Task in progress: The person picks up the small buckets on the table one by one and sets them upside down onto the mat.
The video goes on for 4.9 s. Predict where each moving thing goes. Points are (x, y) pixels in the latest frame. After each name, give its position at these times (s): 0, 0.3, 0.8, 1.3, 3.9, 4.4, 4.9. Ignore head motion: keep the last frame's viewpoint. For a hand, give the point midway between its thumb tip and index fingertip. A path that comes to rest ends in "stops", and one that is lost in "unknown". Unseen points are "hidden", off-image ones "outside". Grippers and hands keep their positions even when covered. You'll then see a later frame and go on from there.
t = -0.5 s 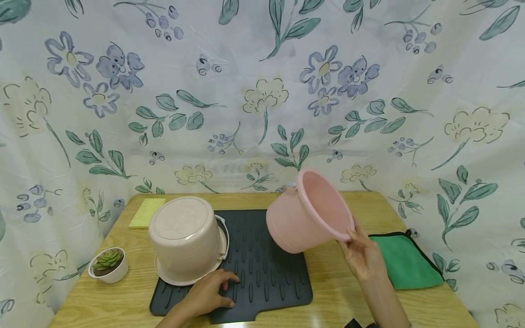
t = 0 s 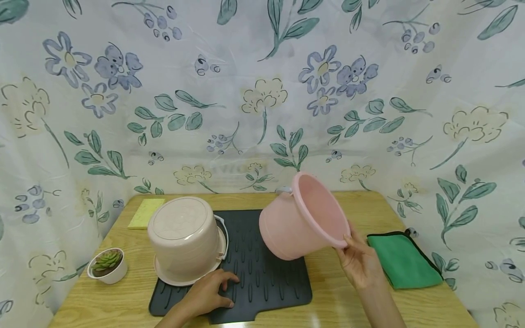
small pink bucket: (303, 219) (299, 221) (292, 226) (289, 229) (273, 244) (283, 244) (284, 240)
left hand: (231, 296) (233, 290) (242, 252) (234, 231) unknown
right hand: (341, 224) (338, 229) (333, 235) (331, 237) (311, 253) (315, 258) (307, 249)

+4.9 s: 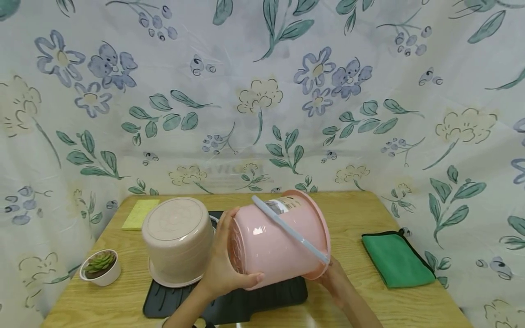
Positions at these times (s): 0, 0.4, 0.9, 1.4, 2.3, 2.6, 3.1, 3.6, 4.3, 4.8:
small pink bucket: (280, 240) (275, 235) (268, 231) (261, 232) stops
left hand: (246, 239) (252, 241) (248, 239) (249, 234) (258, 221) (259, 216) (265, 206) (269, 202) stops
right hand: (303, 249) (301, 259) (297, 272) stops

